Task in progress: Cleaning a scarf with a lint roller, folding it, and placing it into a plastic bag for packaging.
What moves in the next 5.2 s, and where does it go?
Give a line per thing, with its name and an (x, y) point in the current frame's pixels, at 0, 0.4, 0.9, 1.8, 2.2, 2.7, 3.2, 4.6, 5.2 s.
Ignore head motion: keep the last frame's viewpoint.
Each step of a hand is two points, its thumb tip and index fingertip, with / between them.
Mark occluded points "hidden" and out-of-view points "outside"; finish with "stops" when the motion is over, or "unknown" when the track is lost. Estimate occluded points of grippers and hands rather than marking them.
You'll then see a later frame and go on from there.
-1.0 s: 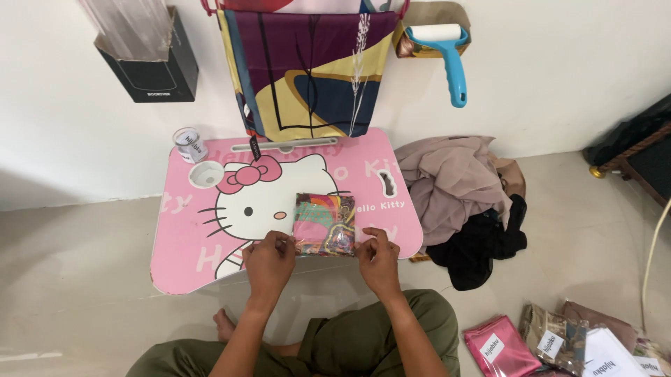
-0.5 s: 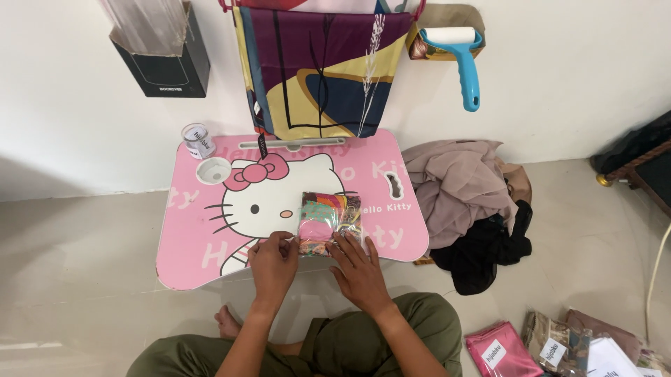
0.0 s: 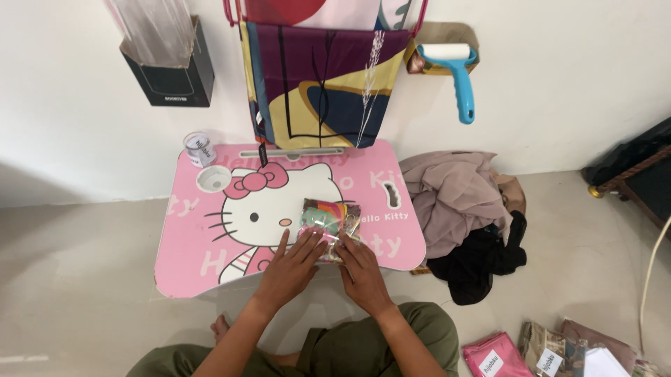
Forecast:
colorful scarf in clear plastic bag: (329, 228) (328, 231) (335, 248) (341, 217) stops
left hand: (317, 264)/(326, 241) (319, 267)/(324, 247) (313, 266)/(319, 253) (330, 195)/(315, 210) (322, 205)/(300, 195) (339, 224)/(333, 201) (338, 224)/(331, 203) stops
right hand: (340, 262)/(335, 244) (347, 266)/(337, 250) (351, 266)/(345, 253) (360, 203)/(364, 207) (356, 207)/(365, 205) (342, 219)/(342, 197) stops

